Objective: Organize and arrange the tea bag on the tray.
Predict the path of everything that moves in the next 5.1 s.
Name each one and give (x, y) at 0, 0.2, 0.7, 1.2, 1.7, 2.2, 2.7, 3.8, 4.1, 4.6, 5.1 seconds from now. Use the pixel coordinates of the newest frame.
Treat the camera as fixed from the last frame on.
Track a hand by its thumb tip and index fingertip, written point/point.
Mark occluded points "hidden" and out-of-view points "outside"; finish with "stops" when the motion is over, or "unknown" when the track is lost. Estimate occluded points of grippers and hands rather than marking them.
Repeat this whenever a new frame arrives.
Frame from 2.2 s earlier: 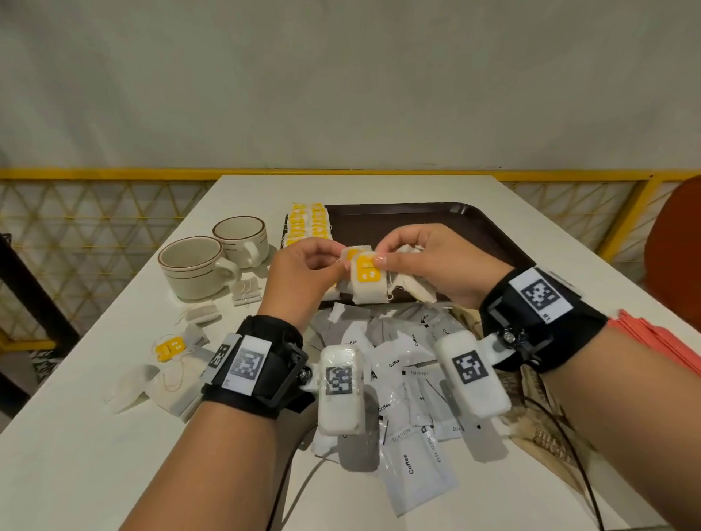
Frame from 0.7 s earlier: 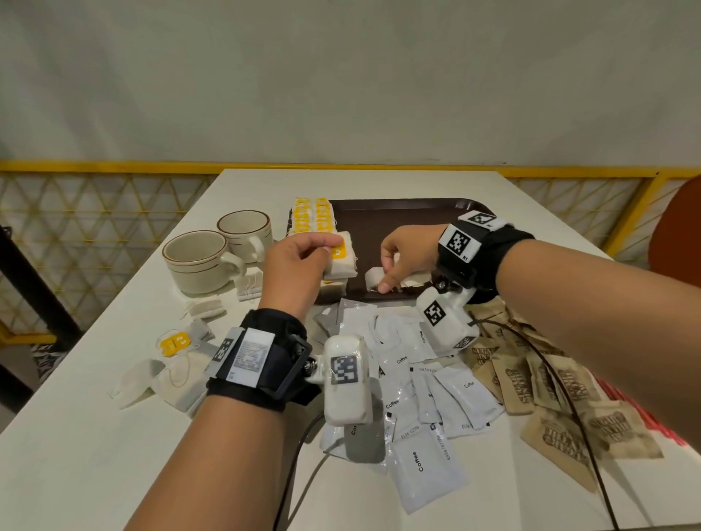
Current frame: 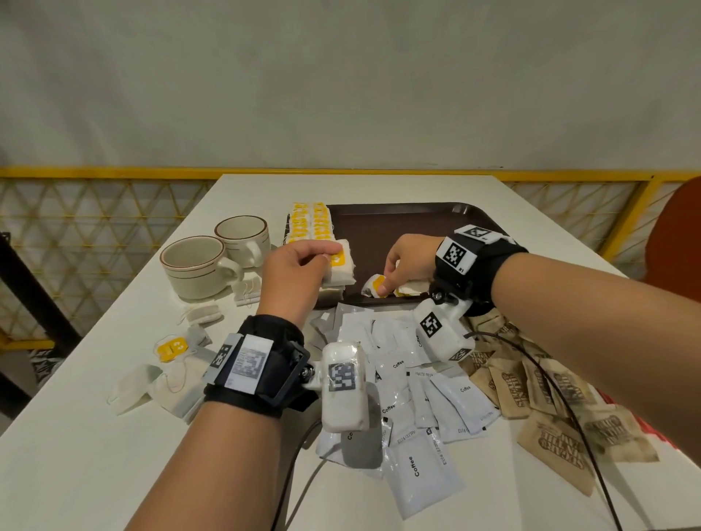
stack of yellow-tagged tea bags: (338, 264) (339, 264) (355, 293) (360, 296) (355, 270) (349, 261) (381, 272) (362, 261) (363, 262) (379, 267) (376, 273)
white tea bag with yellow tag: (376, 286) (377, 284) (379, 303) (378, 296) (361, 268) (380, 270) (382, 268) hidden hidden hidden hidden
white tea bag with yellow tag: hidden hidden hidden hidden hidden hidden hidden (410, 286) (409, 293) (381, 264) hidden
left hand: (321, 256)/(340, 243) (320, 259)/(340, 245) (367, 265)/(384, 276) (377, 292)/(378, 292) (355, 260)/(358, 260) (345, 261)/(344, 241) (371, 264)/(363, 249) (358, 257)/(338, 249) (360, 258)/(340, 248) (367, 251)/(362, 246) (374, 267)/(368, 258)
right hand: (376, 289)/(389, 284) (379, 283)/(388, 280) (377, 296)/(381, 294) (376, 284)/(380, 286) (364, 270)/(372, 273) (388, 261)/(389, 258) (386, 257)/(379, 237) (418, 273)/(406, 266) (415, 291)/(395, 255) (379, 261)/(379, 229) (446, 347)/(431, 328)

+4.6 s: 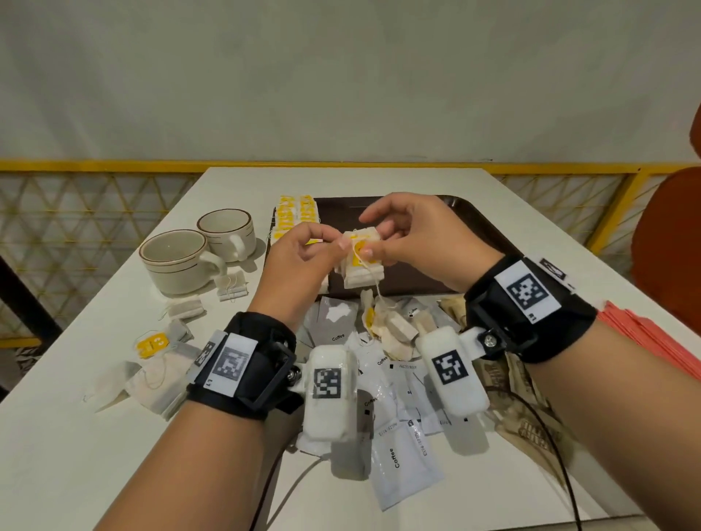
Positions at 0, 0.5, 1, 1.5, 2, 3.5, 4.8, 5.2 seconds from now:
stack of yellow-tagged tea bags: (361, 259) (359, 266) (355, 265) (350, 263) (345, 263) (349, 263) (342, 269) (347, 263)
white tea bag with yellow tag: (424, 323) (426, 332) (436, 332) (424, 318) hidden hidden hidden hidden
white tea bag with yellow tag: (395, 344) (395, 344) (395, 344) (395, 344) (398, 335) (378, 286) (370, 272) (377, 252)
left hand: (349, 244)/(344, 238) (357, 260)/(351, 251) (354, 257)/(347, 249) (349, 256)/(340, 249) (341, 253)/(333, 240) (345, 250)/(343, 252) (355, 260)/(360, 257) (339, 255)/(339, 225)
right hand: (361, 253)/(362, 222) (429, 340)/(415, 321) (427, 316)/(418, 301) (405, 294)/(389, 289) (395, 323)/(388, 315) (396, 291)/(384, 272) (366, 264)/(361, 257) (378, 245)/(365, 230)

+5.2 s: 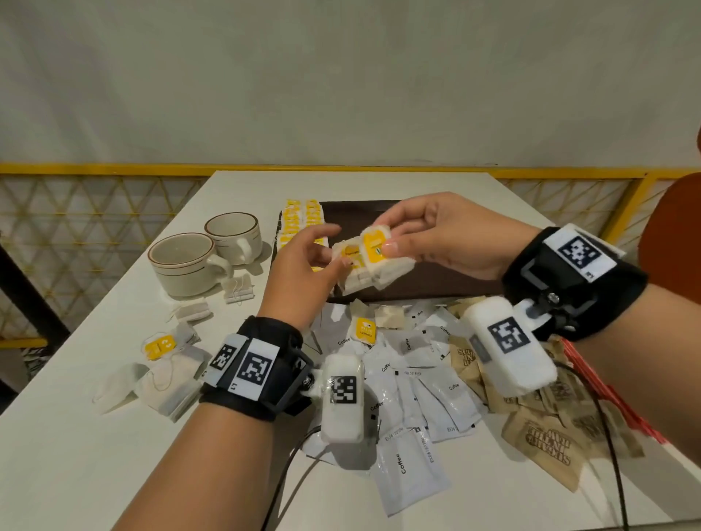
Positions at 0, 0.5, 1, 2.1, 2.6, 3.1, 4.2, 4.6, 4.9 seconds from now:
stack of yellow-tagged tea bags: (354, 267) (360, 268) (345, 274) (334, 267) (339, 267) (346, 194) (337, 197) stops
white tea bag with yellow tag: (383, 256) (363, 255) hidden hidden hidden hidden hidden hidden hidden
white tea bag with yellow tag: (364, 327) (364, 327) (364, 327) (368, 328) (379, 281) (376, 215) (346, 218) stops
left hand: (345, 259)/(346, 229) (346, 242)/(352, 241) (340, 261)/(335, 259) (327, 255)/(323, 251) (333, 254)/(328, 248) (349, 185)/(343, 177) (324, 182)/(324, 177) (334, 208)/(330, 205) (338, 194)/(340, 194)
right hand: (385, 249)/(372, 235) (364, 259)/(364, 253) (382, 328)/(385, 309) (377, 318)/(328, 314) (379, 279)/(382, 274) (379, 211)/(377, 200) (348, 216)/(338, 202) (348, 216)/(341, 205) (349, 215)/(347, 202)

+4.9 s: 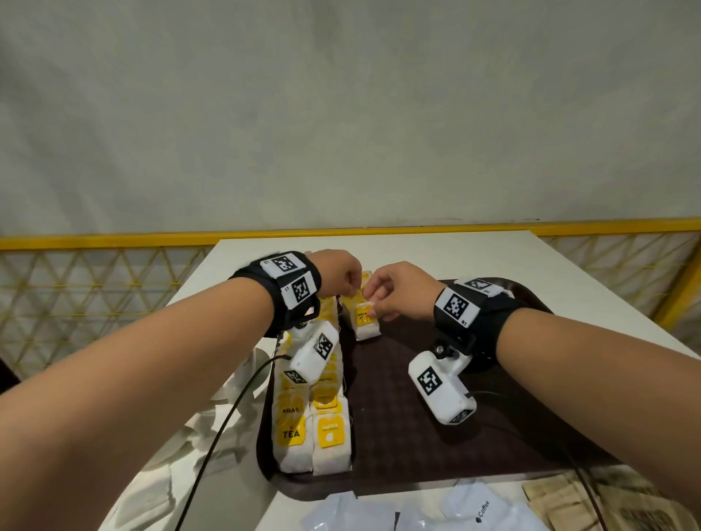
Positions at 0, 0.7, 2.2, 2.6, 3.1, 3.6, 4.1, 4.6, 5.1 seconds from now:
white tea bag with yellow tag: (365, 320) (365, 333) (359, 342) (362, 331) (359, 328) stops
left hand: (355, 287)/(357, 285) (344, 295)/(353, 286) (346, 299)/(342, 296) (336, 300)/(341, 296) (354, 291)/(339, 292) (356, 309)/(351, 305) (338, 291)/(343, 283) (339, 270)/(339, 272) (344, 282)/(331, 280)
right hand: (371, 314)/(367, 300) (362, 310)/(363, 309) (368, 335)/(364, 334) (367, 331)/(373, 331) (363, 329)/(371, 324) (366, 298)/(365, 277) (364, 297)/(363, 302) (368, 298)/(364, 289) (370, 309)/(362, 297)

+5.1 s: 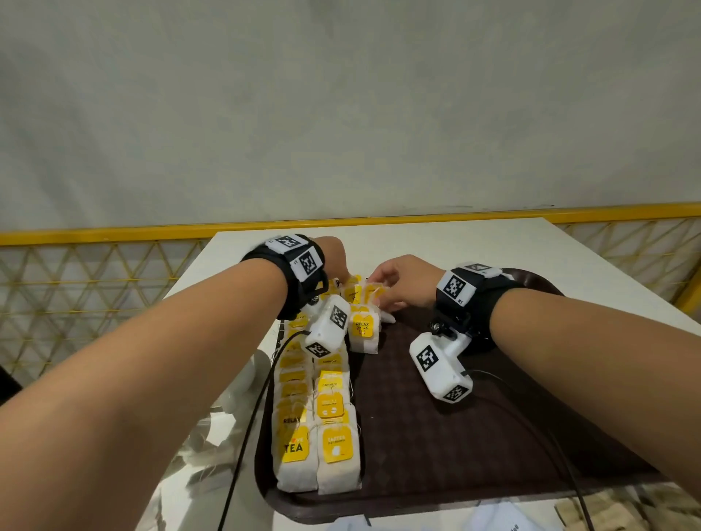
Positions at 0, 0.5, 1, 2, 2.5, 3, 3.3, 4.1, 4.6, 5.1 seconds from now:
left hand: (349, 276)/(334, 274) (348, 289)/(335, 287) (349, 280)/(353, 280) (339, 277)/(329, 272) (326, 269)/(319, 263) (343, 283)/(326, 278) (345, 289)/(329, 288) (359, 285)/(357, 285) (359, 285)/(352, 281) (349, 278)/(351, 275)
right hand: (377, 305)/(368, 292) (371, 301)/(366, 294) (376, 273)/(378, 287) (367, 277)/(366, 285) (360, 283)/(358, 281) (368, 287)/(366, 286) (364, 292)/(363, 288) (380, 301)/(367, 286) (369, 298)/(367, 282) (372, 303)/(370, 292)

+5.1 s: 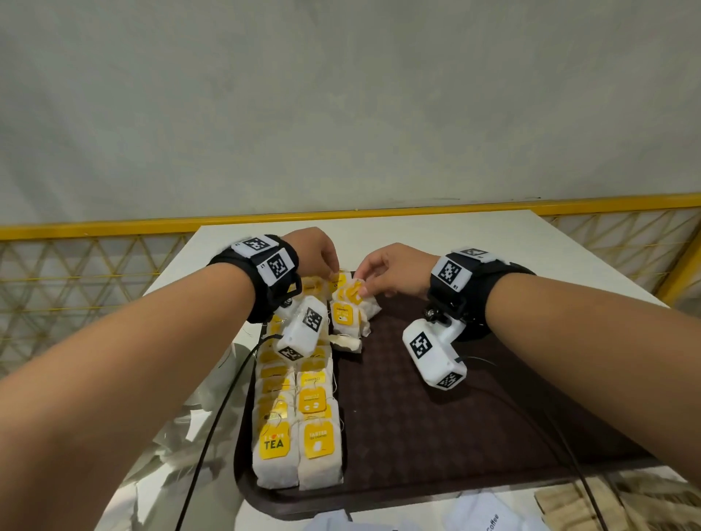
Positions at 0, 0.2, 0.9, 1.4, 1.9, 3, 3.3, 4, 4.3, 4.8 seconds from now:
left hand: (334, 271)/(336, 268) (322, 286)/(331, 282) (349, 316)/(338, 316) (331, 289)/(322, 283) (332, 275)/(323, 274) (321, 278)/(320, 278) (322, 278)/(320, 279) (327, 272)/(328, 272) (340, 298)/(338, 306) (334, 303)/(334, 297)
right hand: (357, 296)/(354, 286) (353, 291)/(353, 285) (351, 288)/(352, 288) (353, 311)/(362, 305) (364, 303)/(360, 299) (350, 311)/(357, 296) (353, 296)/(353, 288) (370, 274)/(350, 270) (357, 326)/(358, 326) (367, 322)/(358, 318)

